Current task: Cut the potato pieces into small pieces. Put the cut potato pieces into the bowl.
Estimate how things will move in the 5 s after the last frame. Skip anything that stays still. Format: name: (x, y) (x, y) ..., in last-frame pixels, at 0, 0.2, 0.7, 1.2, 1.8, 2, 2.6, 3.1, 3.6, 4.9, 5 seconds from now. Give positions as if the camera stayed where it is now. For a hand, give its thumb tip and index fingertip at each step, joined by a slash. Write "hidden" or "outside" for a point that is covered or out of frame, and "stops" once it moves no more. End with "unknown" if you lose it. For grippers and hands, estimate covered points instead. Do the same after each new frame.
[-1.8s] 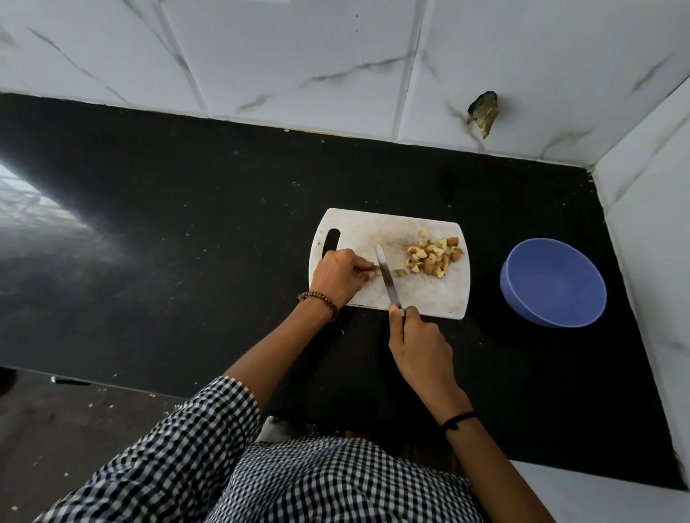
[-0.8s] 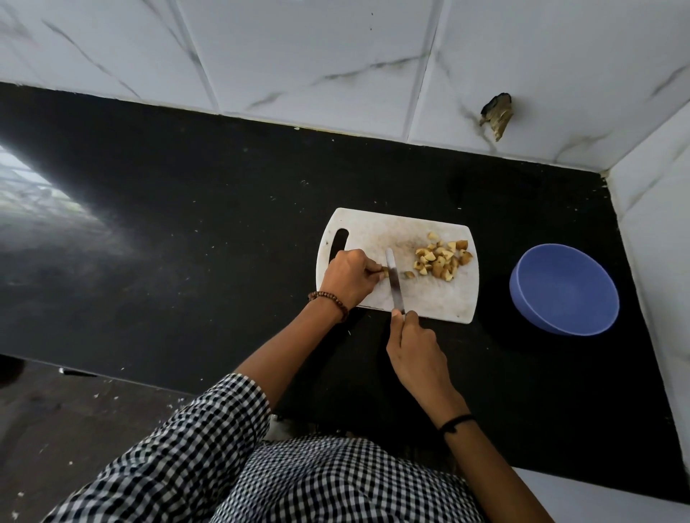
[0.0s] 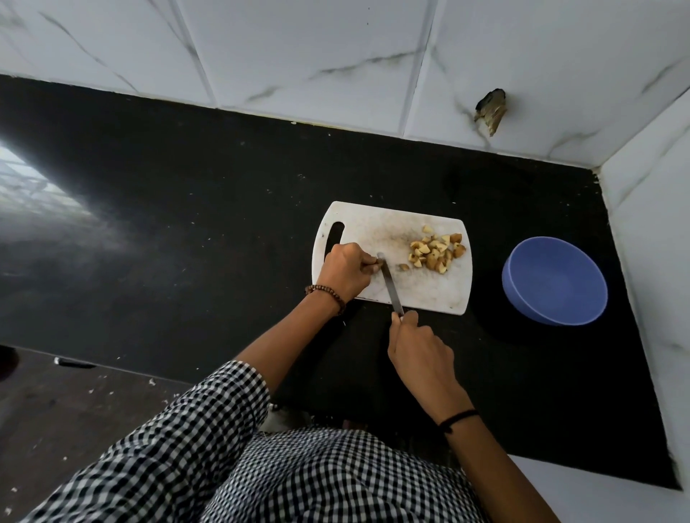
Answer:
black-handled kitchen knife: (395, 299) (400, 313) (399, 294) (389, 290) (388, 294) (395, 310) (398, 304) (411, 297) (396, 275) (359, 249) (359, 249)
left hand: (377, 265)/(376, 260) (378, 264)/(374, 259) (375, 270)/(373, 264) (374, 266)/(370, 262) (368, 265)/(370, 262) (370, 266)/(371, 261) (359, 264)/(362, 252) (355, 263)/(359, 251) (353, 255)/(355, 243) (386, 249)/(396, 227) (401, 260)/(405, 223)
right hand: (395, 315)/(402, 327) (402, 329)/(410, 343) (399, 306)/(408, 322) (389, 303)/(400, 316) (390, 308)/(401, 320) (399, 326)/(410, 339) (400, 319)/(409, 336) (413, 311)/(425, 323) (387, 283)/(394, 304) (403, 245)/(419, 236) (409, 257)/(433, 230)

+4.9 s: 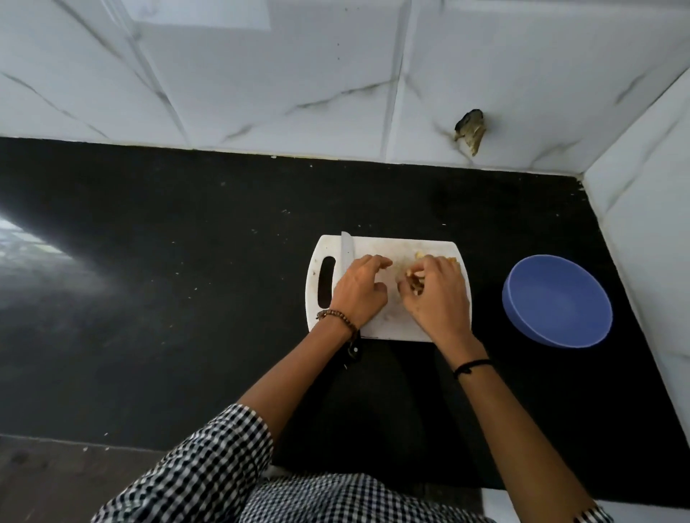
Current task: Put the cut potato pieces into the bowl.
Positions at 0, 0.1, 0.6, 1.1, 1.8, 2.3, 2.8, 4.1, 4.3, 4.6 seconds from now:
bunch of chopped potato pieces: (418, 279) (422, 278) (429, 282) (434, 279) (443, 268) (517, 265) (535, 294) (433, 283) stops
left hand: (380, 282)/(388, 259) (398, 293)/(397, 253) (407, 300)/(416, 248) (424, 294)/(431, 260) (436, 269)/(435, 260) (505, 267)/(505, 256) (528, 288)/(532, 285) (418, 263)/(431, 247) (416, 288)/(414, 247) (421, 297)/(424, 266)
right hand: (398, 278)/(414, 266) (405, 288)/(426, 258) (423, 306)/(444, 253) (427, 301)/(441, 258) (438, 276)/(437, 256) (504, 272)/(506, 257) (534, 295)/(527, 294) (461, 278)/(453, 270) (427, 288)/(442, 261) (424, 301)/(431, 265)

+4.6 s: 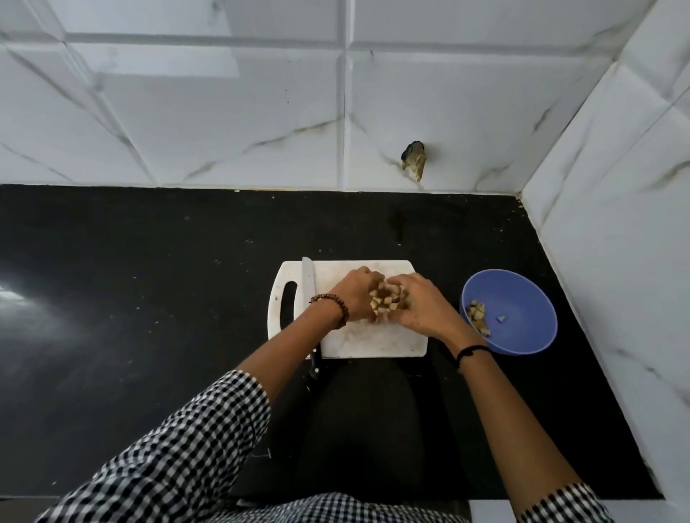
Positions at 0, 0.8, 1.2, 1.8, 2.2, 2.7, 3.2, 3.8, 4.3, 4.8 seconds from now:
bunch of chopped potato pieces: (387, 299) (387, 297) (411, 280) (498, 325) (444, 316) (387, 307) (386, 306) (383, 305) (401, 294) (505, 309)
left hand: (379, 314)/(380, 284) (381, 298)/(389, 286) (406, 288)/(413, 271) (502, 321)/(502, 300) (454, 291)/(462, 281) (364, 319)/(358, 288) (374, 303)/(377, 294) (371, 309)/(381, 301) (390, 301)/(399, 290) (494, 308)/(506, 298)
right hand: (381, 317)/(387, 283) (385, 312)/(393, 291) (407, 296)/(416, 274) (498, 319)/(502, 312) (468, 295)/(467, 280) (382, 323)/(397, 298) (378, 317)/(390, 298) (377, 313)/(386, 296) (395, 305)/(401, 286) (496, 313)/(506, 299)

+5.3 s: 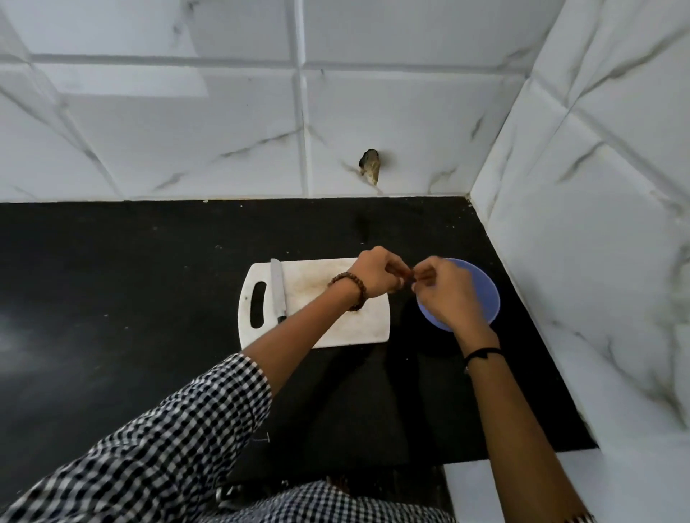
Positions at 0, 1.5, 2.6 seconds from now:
left hand: (396, 280)/(407, 275) (374, 284)/(384, 281) (321, 301)/(325, 289)
right hand: (418, 282)/(416, 269) (382, 284)/(386, 280) (329, 300)/(332, 297)

